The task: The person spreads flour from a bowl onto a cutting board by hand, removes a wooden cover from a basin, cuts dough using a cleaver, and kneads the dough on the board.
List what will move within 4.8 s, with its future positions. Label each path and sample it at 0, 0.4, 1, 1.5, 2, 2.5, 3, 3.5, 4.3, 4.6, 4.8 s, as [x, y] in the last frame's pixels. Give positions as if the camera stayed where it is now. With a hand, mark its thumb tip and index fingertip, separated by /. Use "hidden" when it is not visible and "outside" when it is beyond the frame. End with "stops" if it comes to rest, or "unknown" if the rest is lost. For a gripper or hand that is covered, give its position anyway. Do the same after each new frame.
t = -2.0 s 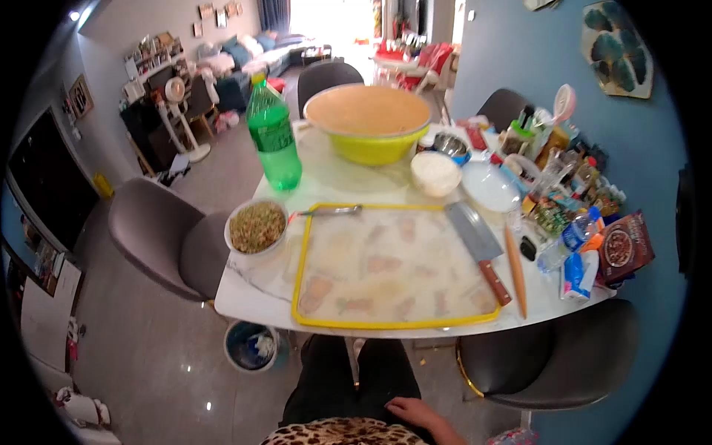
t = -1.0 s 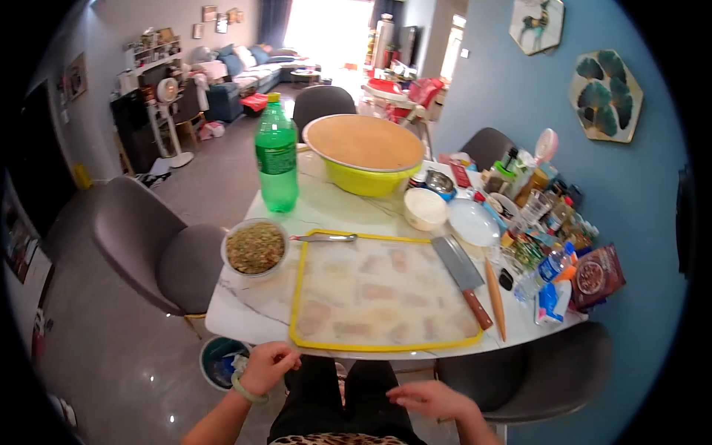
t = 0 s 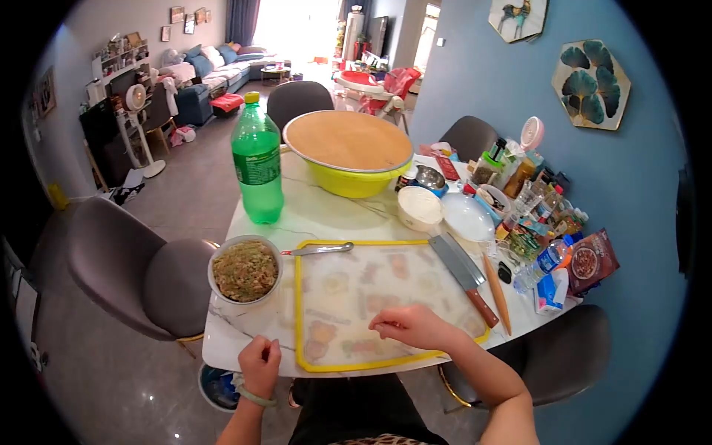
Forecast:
small white bowl of flour: [419, 208] [419, 208] [417, 209] [416, 207] [427, 202] [432, 210] [440, 217] [419, 211] [412, 209] [416, 215] [416, 215]
metal filling spoon with red loop: [323, 248] [323, 248] [323, 248] [323, 248] [323, 248] [323, 248] [323, 248] [338, 246] [345, 247] [359, 269] [338, 303]
left hand: [265, 326]/[259, 337] [264, 325]/[258, 338] [264, 325]/[258, 340] [265, 325]/[259, 339] [352, 331]/[347, 307] [428, 358]/[428, 324] [360, 294]/[354, 264] [317, 243]/[322, 234] [331, 232]/[335, 229] [342, 235]/[336, 229] [310, 278]/[306, 275]
right hand: [372, 314]/[367, 310] [399, 297]/[394, 297] [431, 199]/[426, 206] [424, 200]/[418, 207] [439, 193]/[431, 202] [445, 203]/[438, 212] [452, 210]/[445, 217] [430, 204]/[425, 210] [424, 199]/[418, 208] [422, 228]/[411, 222] [361, 313]/[349, 303]

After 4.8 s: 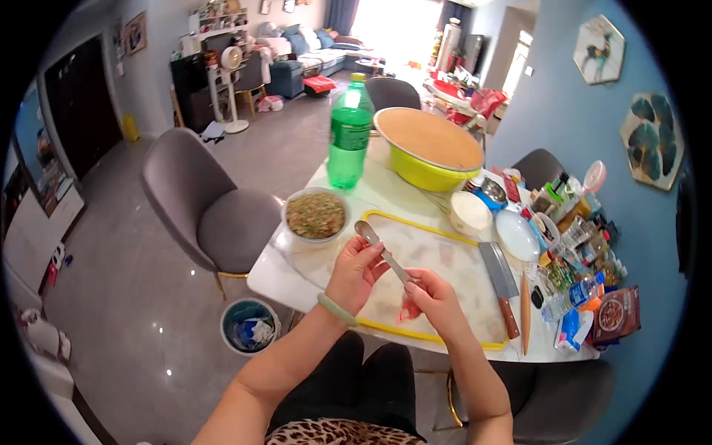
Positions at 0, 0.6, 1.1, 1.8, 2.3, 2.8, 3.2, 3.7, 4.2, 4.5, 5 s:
metal filling spoon with red loop: [384, 254] [312, 231] [303, 235] [303, 248] stops
cleaver with wooden handle: [501, 280] [501, 280] [501, 280] [501, 280] [503, 282] [504, 282] [514, 295] [520, 297] [522, 291] [512, 289] [511, 283]
wooden rolling pin: [525, 313] [525, 313] [525, 313] [525, 313] [525, 313] [525, 313] [532, 310] [545, 313] stops
left hand: [368, 226]/[365, 224] [307, 260]/[311, 255] [308, 263]/[314, 258] [320, 273]/[321, 266] [346, 278]/[350, 268] stops
right hand: [400, 268]/[392, 259] [321, 231]/[325, 226] [301, 231]/[308, 231] [520, 313]/[524, 302] [495, 304]/[505, 291] [498, 305]/[505, 296] [508, 319]/[514, 311] [517, 321]/[524, 312] [522, 318]/[523, 307] [516, 316]/[520, 302] [517, 308]/[521, 296]

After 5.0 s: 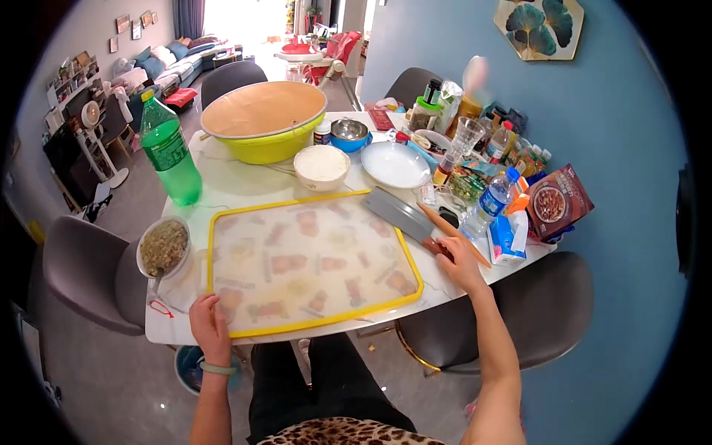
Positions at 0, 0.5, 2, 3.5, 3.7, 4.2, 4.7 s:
cleaver with wooden handle: [404, 219] [384, 222] stops
right hand: [431, 239]/[430, 225] [400, 204]/[395, 198] [256, 205]/[254, 203] [287, 180]/[284, 178] [340, 186]/[336, 184] [291, 217]/[284, 214] [314, 179]/[306, 179]

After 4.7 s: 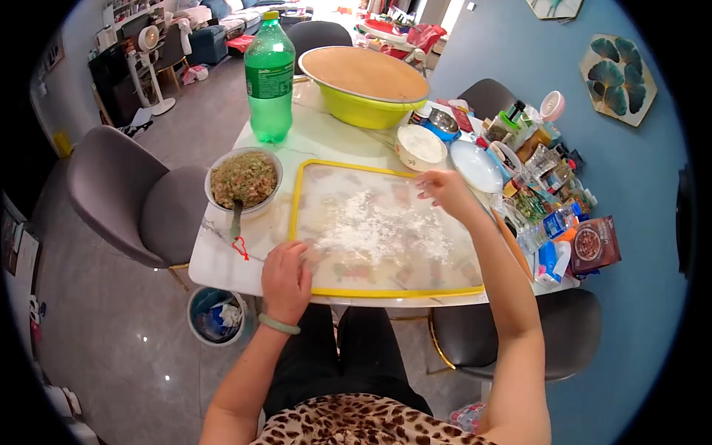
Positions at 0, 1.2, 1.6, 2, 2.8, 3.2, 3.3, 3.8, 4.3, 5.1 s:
left hand: [294, 248]/[293, 230] [293, 247]/[293, 230] [287, 244]/[281, 222] [289, 244]/[282, 222] [283, 244]/[277, 217] [284, 244]/[276, 218] [283, 244]/[276, 217] [284, 245]/[278, 219] [281, 245]/[272, 217] [265, 245]/[259, 218]
right hand: [422, 160]/[412, 158] [422, 222]/[418, 203] [304, 256]/[312, 215] [390, 216]/[403, 190] [344, 276]/[349, 234] [416, 238]/[431, 209] [404, 217]/[419, 190] [307, 224]/[315, 189] [396, 266]/[400, 232] [359, 210]/[373, 182]

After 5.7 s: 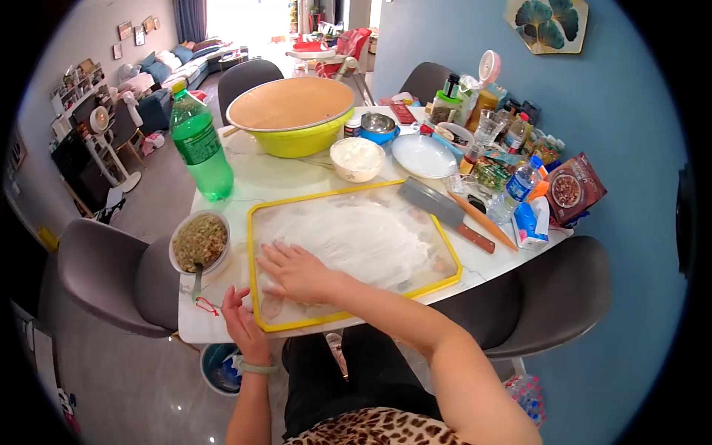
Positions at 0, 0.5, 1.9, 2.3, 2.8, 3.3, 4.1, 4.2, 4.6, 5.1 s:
left hand: [231, 290]/[223, 268] [233, 290]/[224, 269] [234, 287]/[226, 268] [237, 288]/[228, 268] [234, 285]/[226, 267] [240, 283]/[236, 267] [288, 332]/[287, 314] [291, 331]/[290, 314] [280, 231]/[291, 220] [239, 116]/[243, 123]
right hand: [262, 273]/[257, 238] [372, 233]/[380, 203] [281, 315]/[271, 274] [395, 284]/[390, 247] [278, 272]/[271, 242] [358, 232]/[357, 221] [357, 240]/[355, 231] [358, 240]/[355, 230] [362, 252]/[356, 232] [403, 212]/[401, 206]

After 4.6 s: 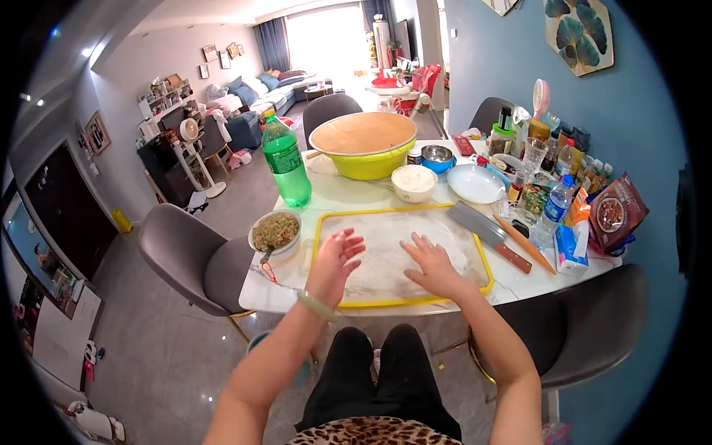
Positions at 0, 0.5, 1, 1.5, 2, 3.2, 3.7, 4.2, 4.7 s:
cleaver with wooden handle: [486, 231] [486, 231] [486, 231] [486, 231] [486, 231] [486, 231] [485, 232] [495, 219] [455, 117]
round wooden cover with metal rim: [363, 133] [363, 133] [360, 130] [361, 122] [378, 112] [450, 142] [448, 133] stops
left hand: [331, 217]/[341, 213] [315, 139]/[318, 145] [321, 145]/[312, 147] [324, 137]/[318, 138] [345, 123]/[339, 120] [413, 152]/[409, 150] [397, 149]/[390, 148] [364, 155]/[363, 150] [340, 134]/[336, 130]
right hand: [400, 252]/[397, 235] [438, 221]/[437, 217] [459, 196]/[454, 193] [467, 198]/[463, 201] [472, 191]/[466, 194] [480, 207]/[475, 210] [505, 237]/[500, 225] [507, 229]/[505, 212] [459, 123]/[461, 127]

